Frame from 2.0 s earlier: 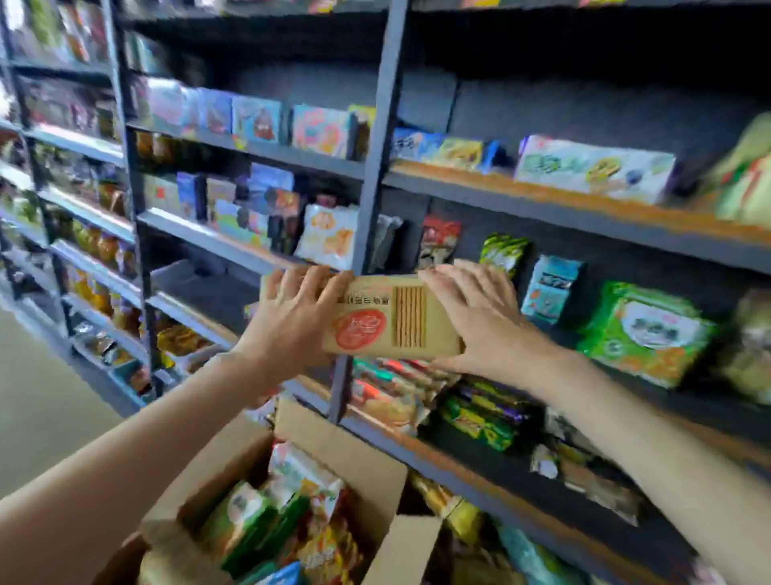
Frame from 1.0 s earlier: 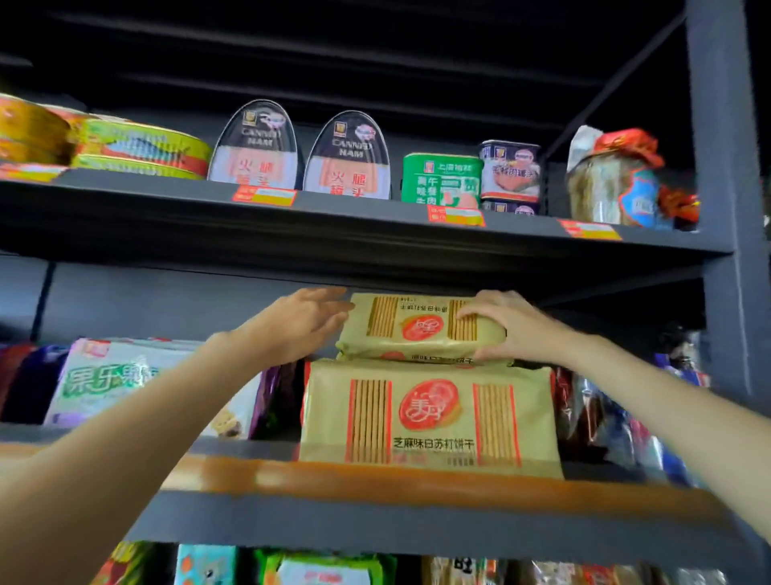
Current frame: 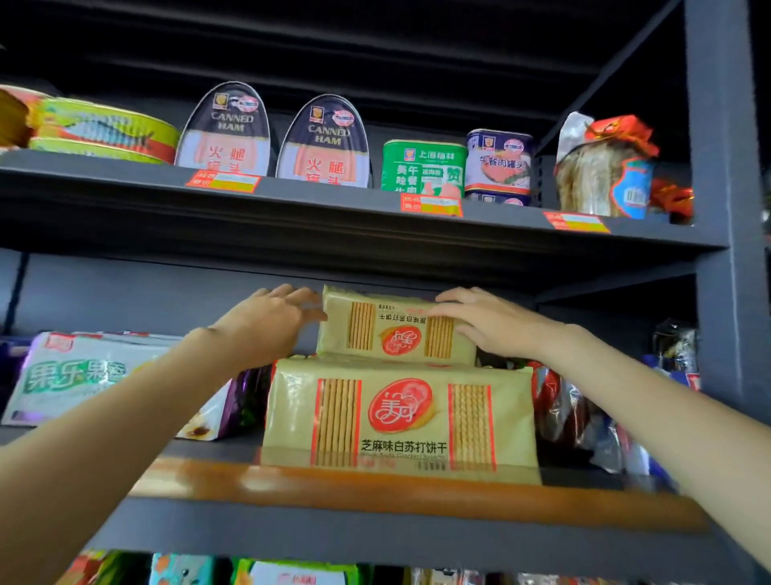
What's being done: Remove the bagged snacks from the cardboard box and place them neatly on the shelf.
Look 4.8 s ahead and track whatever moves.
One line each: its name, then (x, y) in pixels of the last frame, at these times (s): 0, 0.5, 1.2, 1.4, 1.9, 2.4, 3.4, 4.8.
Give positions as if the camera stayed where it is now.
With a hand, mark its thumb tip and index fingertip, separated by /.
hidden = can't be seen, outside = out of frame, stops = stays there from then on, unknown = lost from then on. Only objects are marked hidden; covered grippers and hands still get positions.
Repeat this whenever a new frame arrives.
beige soda cracker pack: (399, 328) (416, 325) stops
left hand: (295, 326)/(339, 304) outside/(35, 419) unknown
right hand: (454, 322)/(420, 308) (168, 400)/(149, 363) unknown

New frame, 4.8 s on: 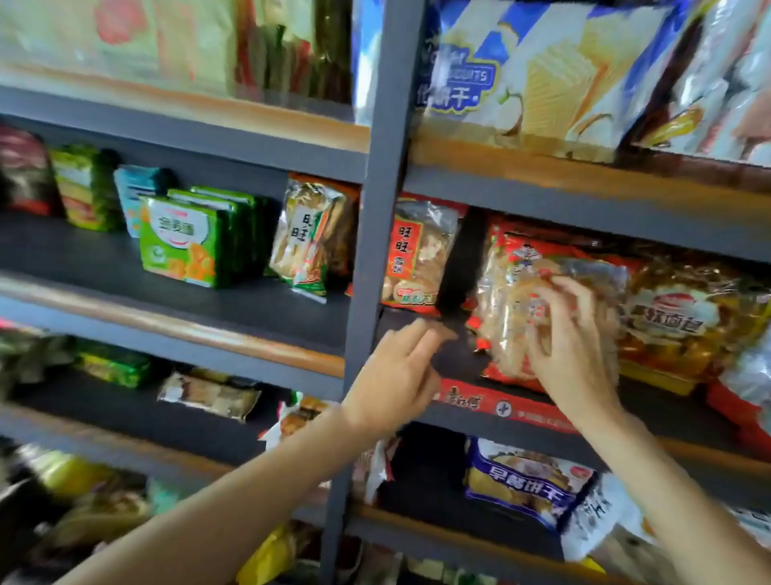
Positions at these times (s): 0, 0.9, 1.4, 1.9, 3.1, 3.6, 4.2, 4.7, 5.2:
red rice cracker bag: outside outside outside outside outside (278, 268) (481, 320) (463, 292) (400, 271)
left hand: (426, 366)/(449, 337) outside unknown
right hand: (527, 327)/(532, 291) outside outside outside outside/(91, 248) (320, 247)/(365, 235) (510, 353)/(548, 320) (498, 301)/(517, 304) (447, 281)/(448, 270)

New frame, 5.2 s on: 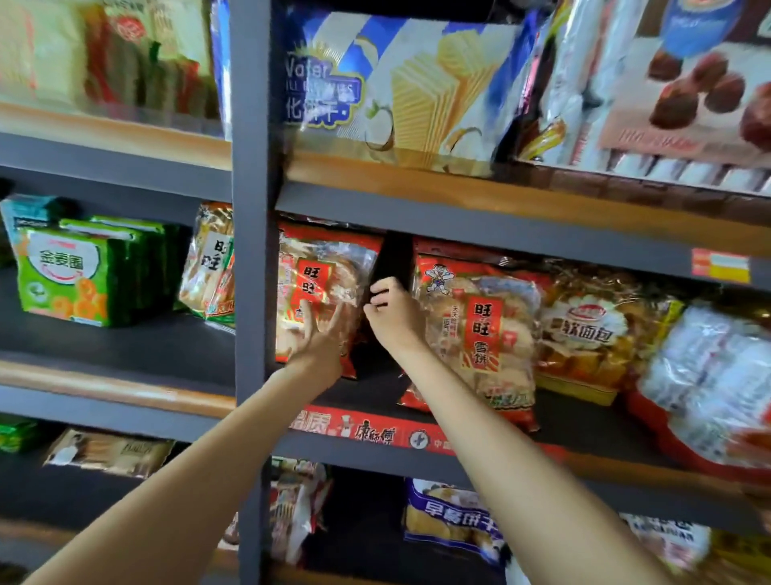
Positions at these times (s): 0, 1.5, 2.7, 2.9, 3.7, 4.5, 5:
red rice cracker bag: (319, 296) hidden hidden hidden (338, 304) stops
orange and green senbei bag: outside outside hidden hidden outside (175, 277) hidden
right hand: (369, 304)/(371, 291) outside unknown

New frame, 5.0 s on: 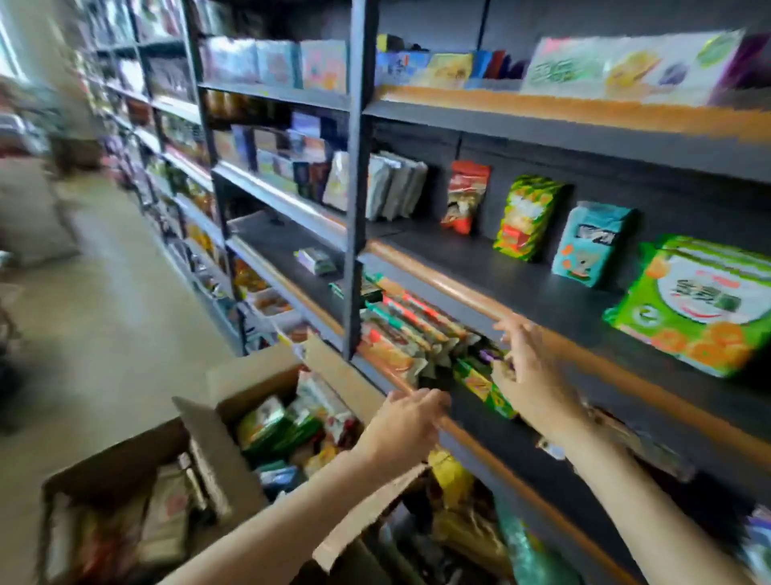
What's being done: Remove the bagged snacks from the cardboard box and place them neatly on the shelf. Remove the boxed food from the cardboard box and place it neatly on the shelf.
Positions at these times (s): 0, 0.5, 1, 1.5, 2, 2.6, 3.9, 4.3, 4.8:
cream Franzzi cookie pack: (63, 537) (63, 537) (63, 537) (63, 537) (55, 538) (88, 459) (550, 463) (577, 480) (579, 485)
left hand: (428, 421)/(445, 406) outside/(26, 579) outside outside outside outside (430, 500)/(456, 452) (527, 496)/(537, 465) (311, 508)/(312, 477)
right hand: (497, 365)/(495, 328) (165, 492)/(167, 473) (58, 553)/(79, 556) (61, 563)/(60, 570) (45, 583)/(57, 579) (92, 411)/(99, 414) (582, 531)/(604, 494) (621, 531)/(639, 499) (413, 456)/(408, 434)

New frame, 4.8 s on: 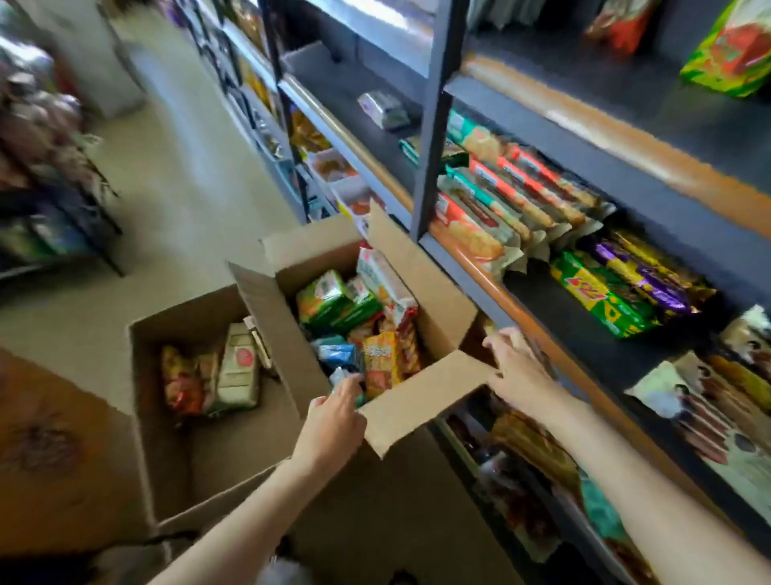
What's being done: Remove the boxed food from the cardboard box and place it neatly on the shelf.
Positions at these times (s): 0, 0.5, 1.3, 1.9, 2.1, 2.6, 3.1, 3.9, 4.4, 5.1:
red and yellow biscuit pack: (181, 381) (181, 381) (165, 343) (425, 289) (600, 439) (539, 408) (565, 288) (568, 310) stops
orange and green senbei bag: (208, 380) (208, 380) (208, 380) (208, 380) (208, 380) (208, 380) (208, 380) (208, 380) (208, 380) (136, 334)
left hand: (362, 405)/(365, 372) (92, 437)/(97, 422) (97, 362)/(83, 328) (346, 294)/(377, 223) (525, 379)/(581, 331) (482, 384)/(537, 329) (465, 291)/(492, 270) (314, 329)/(323, 299) (59, 401)/(57, 386) (109, 351)/(105, 351)
right hand: (488, 367)/(483, 339) (184, 395)/(194, 378) (157, 334)/(166, 327) (401, 313)/(424, 271) (625, 535)/(639, 432) (542, 418)/(568, 393) (590, 330)/(611, 299) (410, 292)/(403, 272) (175, 395)/(192, 378) (162, 319)/(164, 321)

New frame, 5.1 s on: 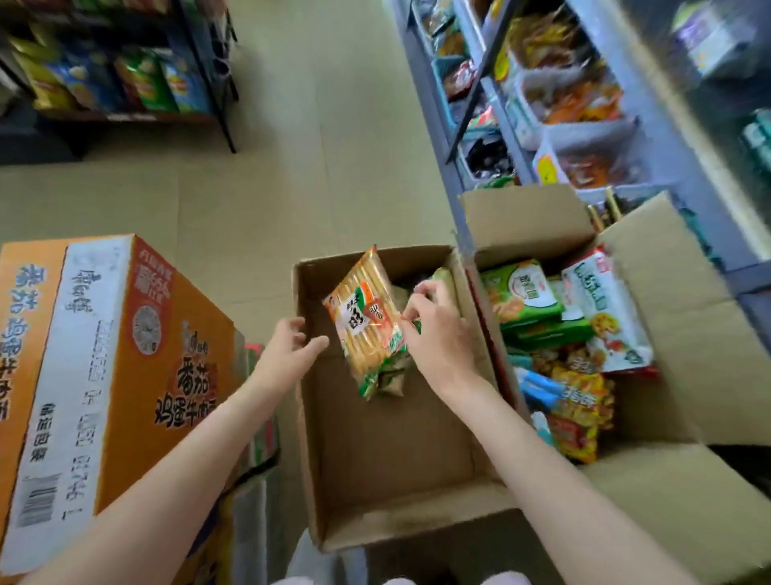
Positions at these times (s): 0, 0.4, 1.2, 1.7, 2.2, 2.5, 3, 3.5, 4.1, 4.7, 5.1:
orange and green senbei bag: (366, 321) outside hidden hidden hidden hidden hidden hidden hidden hidden hidden
beige cracker pack with green trim: (394, 376) (394, 376) (394, 376) (394, 376) (394, 376) (394, 376) (394, 376) (392, 329) (508, 316) hidden hidden
left hand: (328, 331)/(311, 318) outside unknown
right hand: (405, 312)/(407, 316) outside unknown

